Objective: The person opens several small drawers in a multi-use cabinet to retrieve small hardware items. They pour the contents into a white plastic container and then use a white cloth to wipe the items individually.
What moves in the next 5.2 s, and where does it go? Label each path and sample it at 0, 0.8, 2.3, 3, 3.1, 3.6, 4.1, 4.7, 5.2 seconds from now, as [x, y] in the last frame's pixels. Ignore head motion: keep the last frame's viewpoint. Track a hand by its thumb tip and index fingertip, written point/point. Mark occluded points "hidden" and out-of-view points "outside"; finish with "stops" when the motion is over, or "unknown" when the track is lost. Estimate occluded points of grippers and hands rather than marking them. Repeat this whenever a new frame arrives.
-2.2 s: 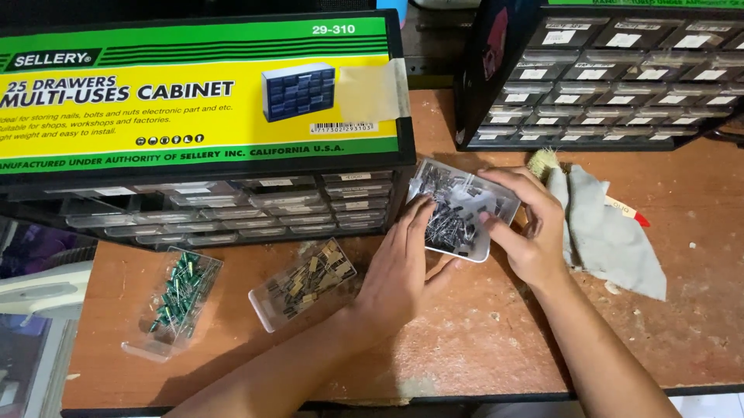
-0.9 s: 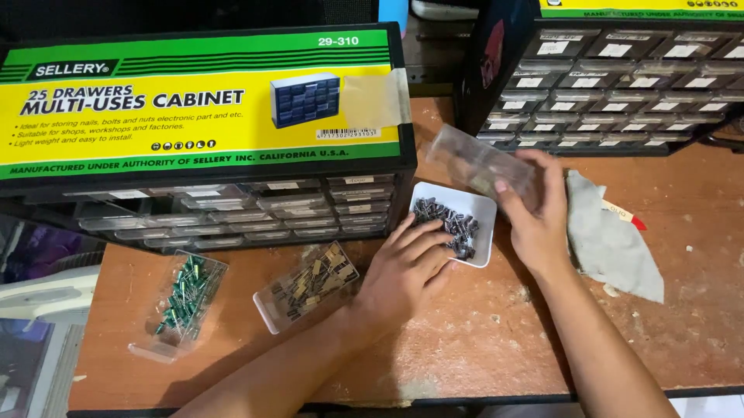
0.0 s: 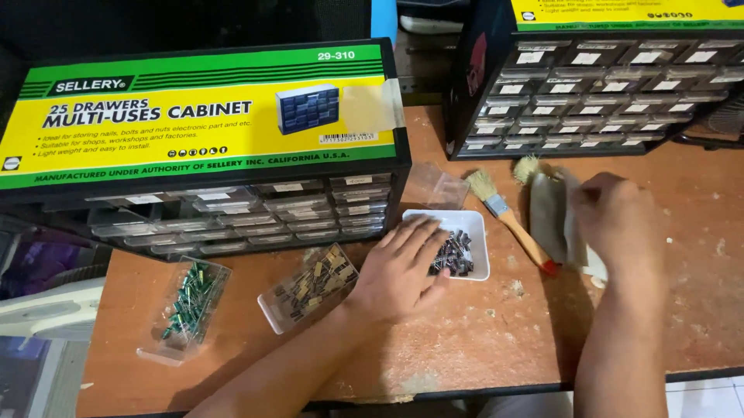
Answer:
white plastic container: [448, 245] [459, 271] [463, 279] stops
white cloth: [563, 221] [567, 226] [497, 226] [486, 231] [488, 230] [483, 226] [481, 234] [484, 234] [488, 238]
left hand: [450, 268]/[447, 233] [468, 306]/[466, 280] [451, 232]/[455, 217] [442, 224]/[436, 212] [441, 223]/[433, 214] [440, 222]/[435, 218] [443, 228]/[430, 224] [441, 224]/[440, 216] [434, 224]/[432, 216]
right hand: [584, 195]/[578, 203] [465, 193]/[461, 187] [489, 201]/[478, 160] [473, 213]/[474, 184] [474, 212]/[477, 186] [451, 210]/[451, 197] [463, 226]/[441, 210] [453, 219]/[447, 201] [450, 216]/[441, 207]

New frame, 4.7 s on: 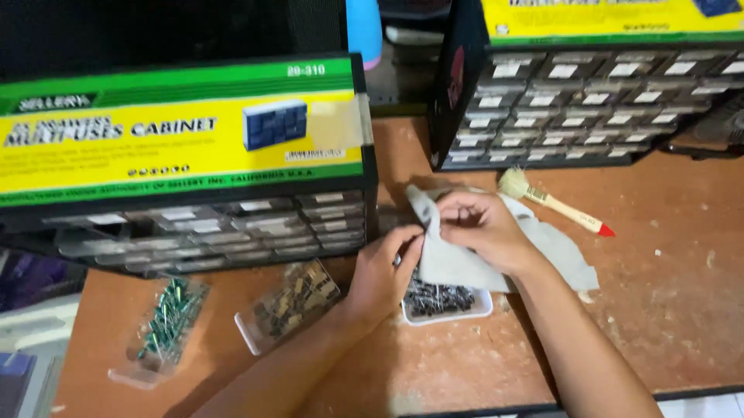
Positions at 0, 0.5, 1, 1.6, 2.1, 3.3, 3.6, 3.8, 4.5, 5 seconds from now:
white cloth: [459, 252] [460, 255] [454, 258] [455, 254] [448, 250] [444, 251] [446, 252] [456, 259] [467, 284] [461, 278]
small black capacitor: [420, 233] [419, 229] [422, 228] [426, 227] [430, 225] [432, 224] [432, 226] [444, 243] [449, 258] [447, 252]
left hand: [422, 240]/[421, 231] [415, 239]/[413, 231] [420, 240]/[418, 233] [423, 241]/[417, 235] [422, 233]/[419, 230] [422, 236]/[423, 231] [421, 238]/[421, 235] [429, 249]/[427, 247] [433, 259]/[437, 252] [429, 252]/[434, 244]
right hand: [432, 235]/[426, 216] [429, 232]/[420, 223] [430, 234]/[425, 226] [438, 223]/[430, 221] [442, 227]/[436, 217] [446, 231]/[439, 221] [459, 221]/[446, 209] [459, 237]/[438, 211] [450, 245]/[437, 250] [465, 220]/[445, 192]

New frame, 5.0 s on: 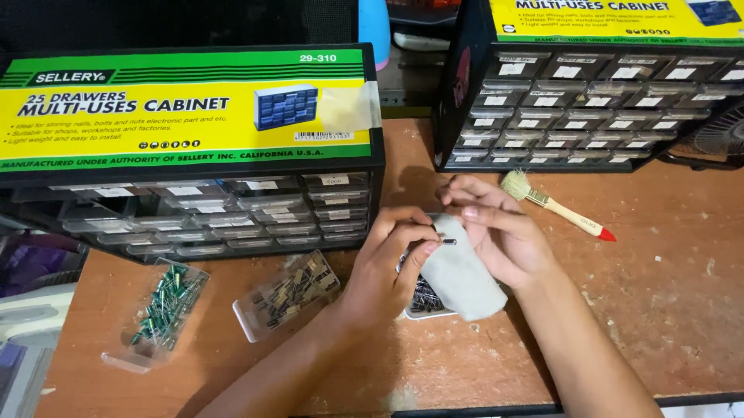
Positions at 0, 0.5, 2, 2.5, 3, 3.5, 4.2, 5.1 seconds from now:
white cloth: [462, 271] [463, 272] [460, 266] [455, 265] [454, 276] [458, 261] [497, 218] [481, 224]
small black capacitor: [449, 242] [442, 235] [431, 223] [433, 225] hidden hidden [432, 210] hidden
left hand: [430, 240]/[436, 233] [426, 240]/[428, 237] [428, 229]/[430, 229] [432, 227]/[428, 225] [434, 231]/[436, 225] [409, 226]/[417, 218] [420, 231]/[426, 223] [438, 270]/[427, 275]
right hand: [467, 213]/[448, 185] [445, 228]/[435, 227] [440, 227]/[438, 210] [437, 236]/[441, 216] [429, 249]/[435, 236] [452, 213]/[450, 208] [544, 166]/[533, 163] [516, 173]/[511, 170]

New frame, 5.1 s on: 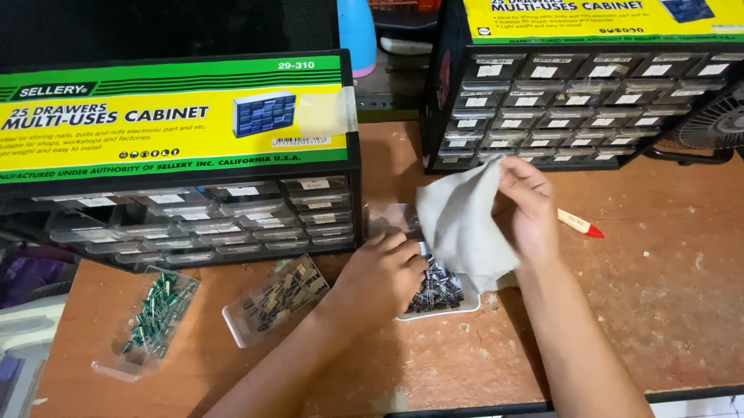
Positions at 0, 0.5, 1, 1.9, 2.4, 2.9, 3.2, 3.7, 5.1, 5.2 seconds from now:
white cloth: [467, 223] [465, 222] [437, 263] [435, 268] [431, 267] [434, 264] [432, 264] [475, 222] [460, 227] [460, 226]
left hand: [426, 270]/[415, 275] [419, 237]/[422, 223] [414, 235]/[405, 224] [410, 234]/[407, 235] [407, 228]/[397, 223] [413, 230]/[405, 223] [411, 228]/[400, 233] [400, 230]/[406, 232] [416, 259]/[419, 264] [430, 282]/[417, 280]
right hand: [500, 172]/[495, 169] [497, 173]/[494, 171] [416, 216]/[419, 219] [422, 237]/[416, 228] [409, 232]/[413, 225] [416, 224]/[416, 226] [417, 214]/[416, 224] [507, 166]/[505, 158] [478, 170]/[479, 173] [476, 171]/[477, 177]

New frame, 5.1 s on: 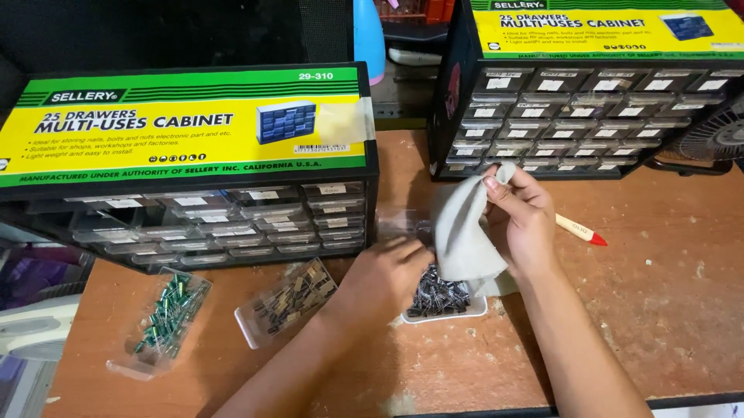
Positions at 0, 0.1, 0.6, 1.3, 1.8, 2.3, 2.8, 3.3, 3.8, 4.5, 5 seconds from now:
white cloth: [468, 232] [469, 232] [467, 234] [469, 253] [465, 249] [456, 259] [451, 261] [449, 261] [444, 258] [447, 262] [453, 271]
small black capacitor: hidden hidden hidden [439, 226] [436, 226] [433, 225] [429, 234] [426, 227] [423, 220] [431, 219] hidden
left hand: [425, 264]/[427, 268] [438, 286]/[425, 284] [429, 269]/[429, 272] [424, 239]/[428, 231] [432, 255]/[437, 247] [424, 238]/[426, 225] [419, 232]/[421, 226] [420, 233]/[417, 228] [417, 232]/[417, 228] [418, 232]/[422, 226] [431, 240]/[432, 229]
right hand: [486, 178]/[488, 181] [484, 179]/[485, 184] [482, 178]/[479, 180] [460, 218]/[446, 201] [468, 206]/[457, 195] [445, 235]/[450, 233] [451, 224]/[436, 213] [436, 219]/[434, 213] [430, 218]/[428, 213] [430, 227]/[430, 227] [438, 245]/[440, 253]

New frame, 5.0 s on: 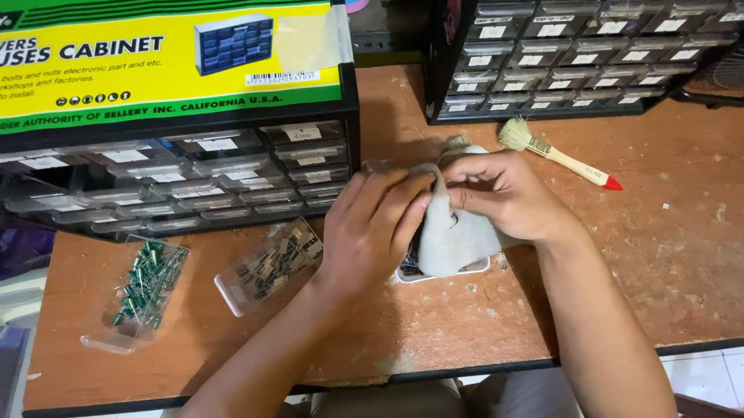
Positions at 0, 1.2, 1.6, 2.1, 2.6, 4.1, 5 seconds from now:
white cloth: [453, 226] [469, 218] [488, 189] [487, 190] [479, 192] [460, 211] [460, 215]
left hand: [428, 193]/[429, 179] [404, 188]/[411, 191] [395, 190]/[404, 184] [441, 248]/[420, 229] [426, 204]/[426, 202] [414, 184]/[422, 196] [434, 220]/[434, 205]
right hand: [437, 198]/[439, 206] [463, 179]/[447, 179] [515, 135]/[503, 132] [512, 135]/[503, 138] [500, 140]/[493, 140] [447, 166]/[433, 169] [450, 177]/[437, 161]

